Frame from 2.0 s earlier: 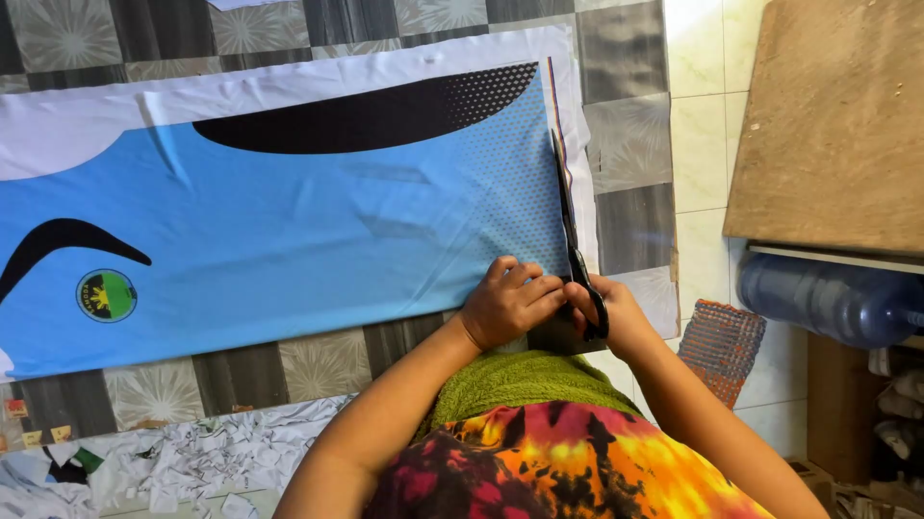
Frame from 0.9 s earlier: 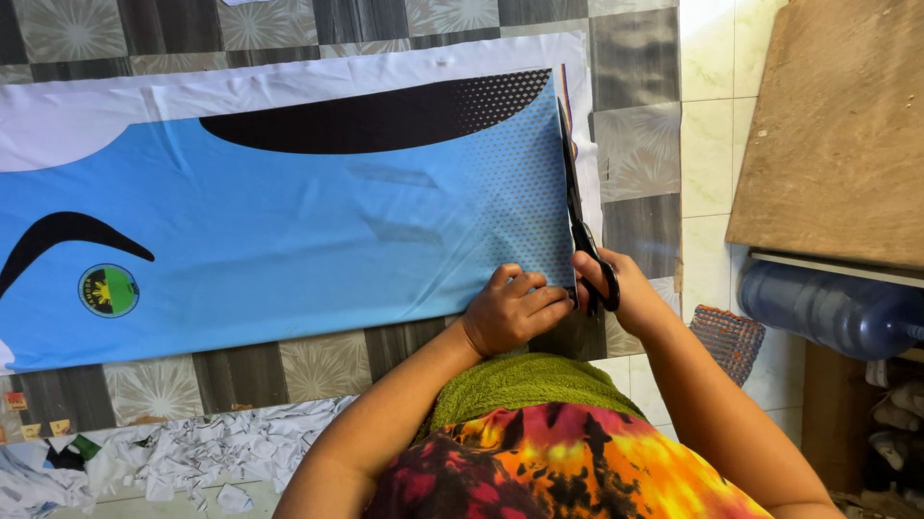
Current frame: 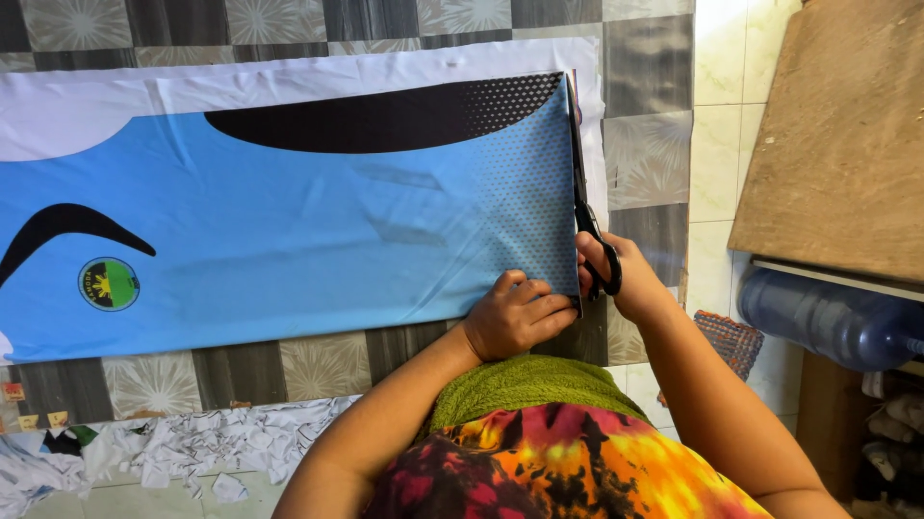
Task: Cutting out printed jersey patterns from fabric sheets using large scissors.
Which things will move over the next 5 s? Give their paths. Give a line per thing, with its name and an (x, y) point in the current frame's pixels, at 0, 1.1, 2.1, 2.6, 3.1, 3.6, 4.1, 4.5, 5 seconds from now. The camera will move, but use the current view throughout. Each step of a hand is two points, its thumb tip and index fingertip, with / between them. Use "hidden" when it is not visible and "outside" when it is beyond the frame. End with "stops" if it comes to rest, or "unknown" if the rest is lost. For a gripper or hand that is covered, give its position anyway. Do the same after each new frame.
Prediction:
large black tailor scissors: (582, 206) (581, 188) (581, 172) (580, 146) (587, 147) (584, 127) (673, 124) (814, 169) (556, 196)
narrow white fabric strip with red line: (593, 170) (593, 170) (593, 170) (593, 170) (593, 170) (593, 170) (582, 155) (667, 290) hidden
left hand: (566, 326)/(573, 313) (569, 321)/(572, 313) (567, 314)/(571, 310) (569, 314)/(571, 310) (568, 313)/(572, 308) (571, 315)/(574, 310) (605, 272)/(601, 226) (616, 323)/(634, 317) outside
right hand: (572, 234)/(578, 264) (570, 214)/(576, 245) (568, 198)/(578, 231) (572, 167)/(574, 203) (578, 172)/(588, 203) (579, 145)/(585, 185) (645, 163)/(648, 185) (800, 230)/(749, 229) (549, 260)/(556, 263)

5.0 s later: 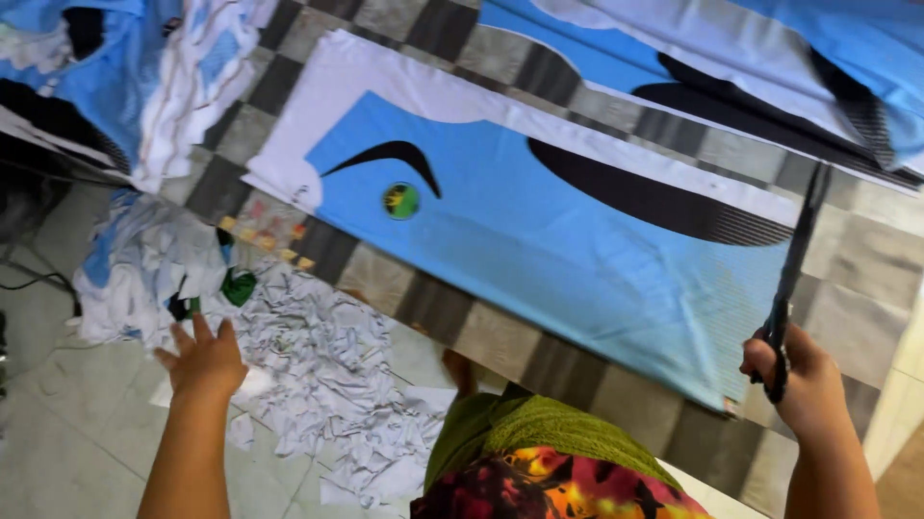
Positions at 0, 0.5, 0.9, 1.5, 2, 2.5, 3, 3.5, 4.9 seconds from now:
large black tailor scissors: (783, 300) (705, 244) (638, 251) (323, 317) (278, 291) (268, 269) (275, 256) (275, 257) (292, 243)
left hand: (242, 362)/(224, 322) (279, 189)/(293, 187) (283, 208)/(299, 194) (280, 197)/(283, 194) (281, 196)/(281, 194) (278, 195)/(274, 191) (277, 201)/(275, 196) (279, 203)/(278, 198) (262, 195)/(263, 194)
right hand: (751, 347)/(749, 356) (654, 294)/(707, 300) (594, 298)/(640, 300) (309, 342)/(319, 354) (254, 314)/(264, 333) (240, 289)/(254, 304) (248, 272)/(260, 289) (251, 270)/(258, 291) (271, 261)/(284, 289)

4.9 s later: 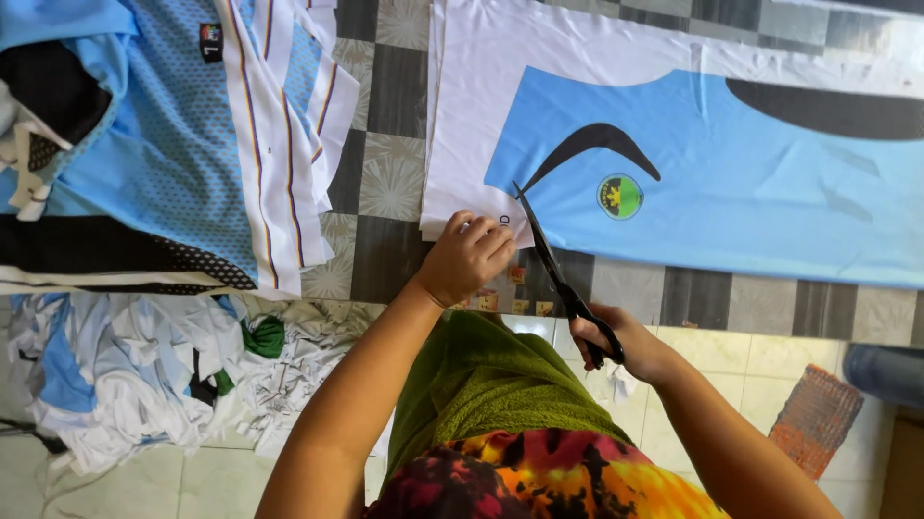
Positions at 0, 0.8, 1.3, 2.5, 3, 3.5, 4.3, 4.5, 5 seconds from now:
large black tailor scissors: (564, 288) (583, 271) (579, 242) (560, 210) (539, 196) (525, 190) (568, 151) (592, 206) (484, 288)
small rounded white fabric offcut with lettering: (481, 215) (481, 215) (481, 215) (468, 219) (464, 216) (462, 218) hidden hidden hidden
left hand: (512, 247)/(509, 244) (509, 250)/(504, 250) (517, 252)/(517, 250) (507, 250)/(505, 248) (507, 252)/(508, 249) (505, 258)/(503, 252) (385, 275)/(381, 251) (449, 183)/(453, 167) (450, 148)/(443, 155)
right hand: (567, 320)/(579, 343) (597, 306)/(614, 317) (598, 274)/(617, 286) (585, 243)/(608, 243) (561, 223)/(582, 220) (541, 218)/(561, 213) (593, 212)/(614, 195) (605, 263)/(630, 250) (490, 328)/(474, 342)

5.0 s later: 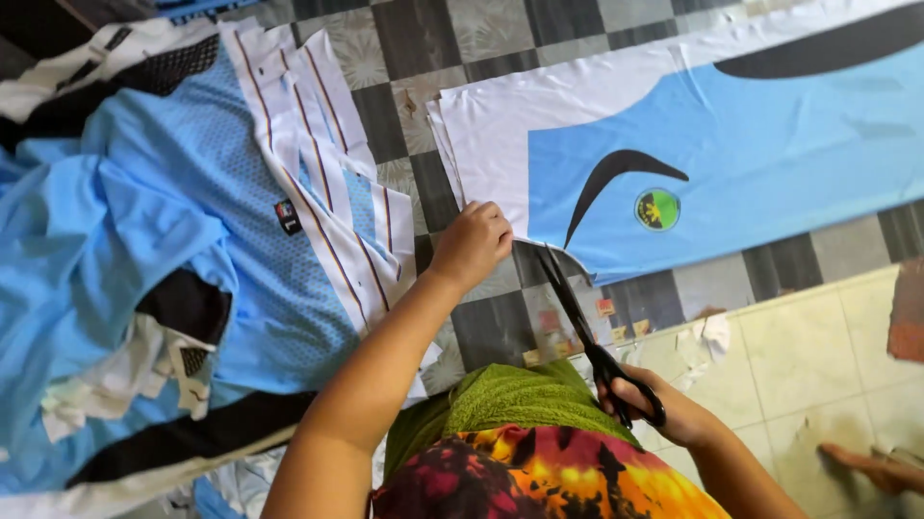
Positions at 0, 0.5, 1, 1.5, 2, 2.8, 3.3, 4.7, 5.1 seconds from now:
large black tailor scissors: (591, 346) (549, 342) (544, 334) (540, 317) (539, 313) (528, 292) (528, 292) (525, 242) (524, 220)
left hand: (509, 231)/(504, 239) (507, 234)/(504, 237) (514, 260)/(514, 234) (516, 244)/(511, 236) (515, 244)/(510, 237) (516, 241)/(513, 236) (517, 240)/(512, 235) (506, 239)/(501, 238) (504, 241)/(497, 238)
right hand: (615, 384)/(600, 397) (552, 371)/(545, 388) (545, 362)/(541, 379) (534, 344)/(533, 360) (529, 339)/(535, 363) (516, 316)/(512, 339) (515, 321)/(519, 342) (514, 267)/(519, 295) (517, 232)/(519, 268)

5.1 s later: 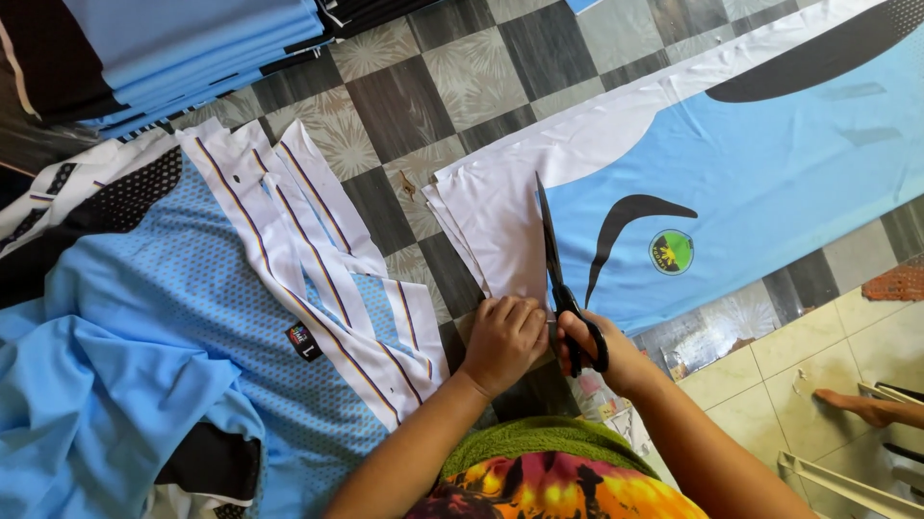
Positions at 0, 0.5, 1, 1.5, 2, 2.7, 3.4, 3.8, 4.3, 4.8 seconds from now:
large black tailor scissors: (560, 291) (554, 262) (554, 242) (566, 231) (688, 258) outside (869, 191) (923, 56) outside outside
blue printed jersey panel: (736, 180) (736, 180) (736, 180) (736, 180) (736, 180) (759, 171) (631, 195) (654, 218) (625, 211) (635, 212)
wide white layered fabric offcut: (494, 228) (494, 228) (494, 228) (497, 242) (540, 479) hidden hidden hidden hidden hidden
left hand: (548, 322)/(540, 320) (543, 322)/(536, 318) (548, 325)/(541, 320) (544, 327)/(536, 320) outside (731, 290)/(694, 259) (527, 200)/(518, 157) (782, 349)/(760, 338) (830, 324)/(816, 353) (848, 212)/(848, 209)
right hand: (559, 310)/(561, 340) (553, 285)/(558, 316) (558, 247)/(553, 288) (572, 217)/(566, 262) (686, 283)/(684, 305) outside (859, 257)/(856, 230) outside (895, 182)/(890, 179) (875, 183)/(874, 177)

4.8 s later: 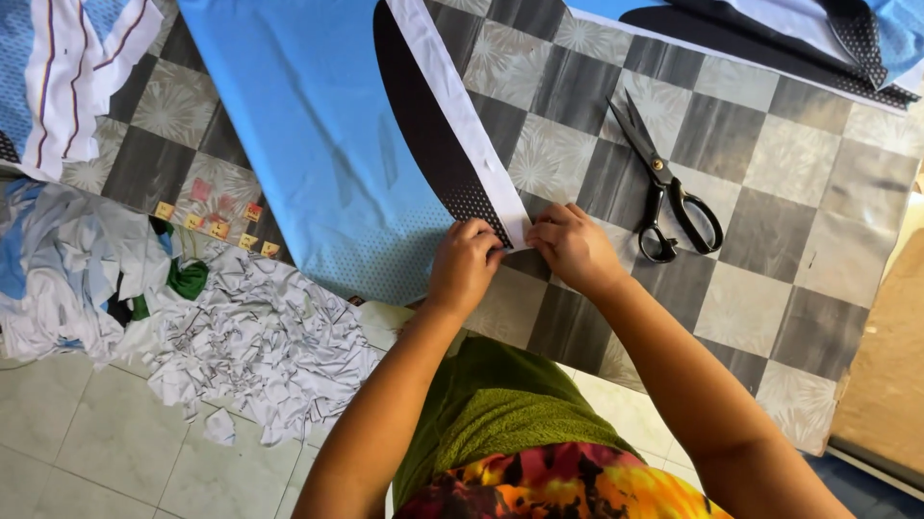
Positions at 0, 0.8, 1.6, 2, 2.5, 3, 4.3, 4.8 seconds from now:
left hand: (499, 255)/(496, 247) (504, 253)/(497, 239) (462, 255)/(466, 232) (382, 280)/(379, 259) (311, 327)/(320, 321) (332, 299)/(331, 290) (467, 274)/(452, 256) (463, 219)/(453, 217)
right hand: (530, 242)/(534, 237) (530, 237)/(535, 231) (505, 219)/(511, 218) (510, 204)/(499, 207) (518, 228)/(513, 232) (513, 234)/(512, 235) (513, 238)/(514, 237) (524, 243)/(531, 241)

